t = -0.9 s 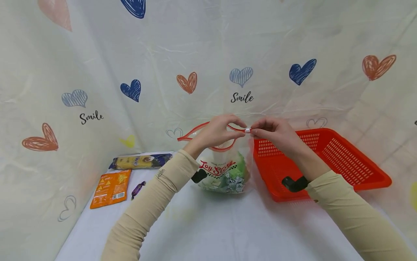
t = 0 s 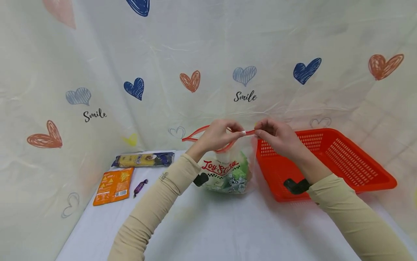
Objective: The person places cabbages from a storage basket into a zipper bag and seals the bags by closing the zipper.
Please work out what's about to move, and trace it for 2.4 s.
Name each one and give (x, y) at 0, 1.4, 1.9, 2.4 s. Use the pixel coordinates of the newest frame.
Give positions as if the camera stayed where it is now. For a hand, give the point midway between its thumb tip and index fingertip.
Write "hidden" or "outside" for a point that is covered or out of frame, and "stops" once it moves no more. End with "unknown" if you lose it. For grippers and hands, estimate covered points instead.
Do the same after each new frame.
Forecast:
clear Toy Story zipper bag with cabbages: (223, 162) (228, 154) (229, 155) hidden
left hand: (250, 135) (196, 126) (193, 125) unknown
right hand: (261, 132) (280, 126) (278, 119) unknown

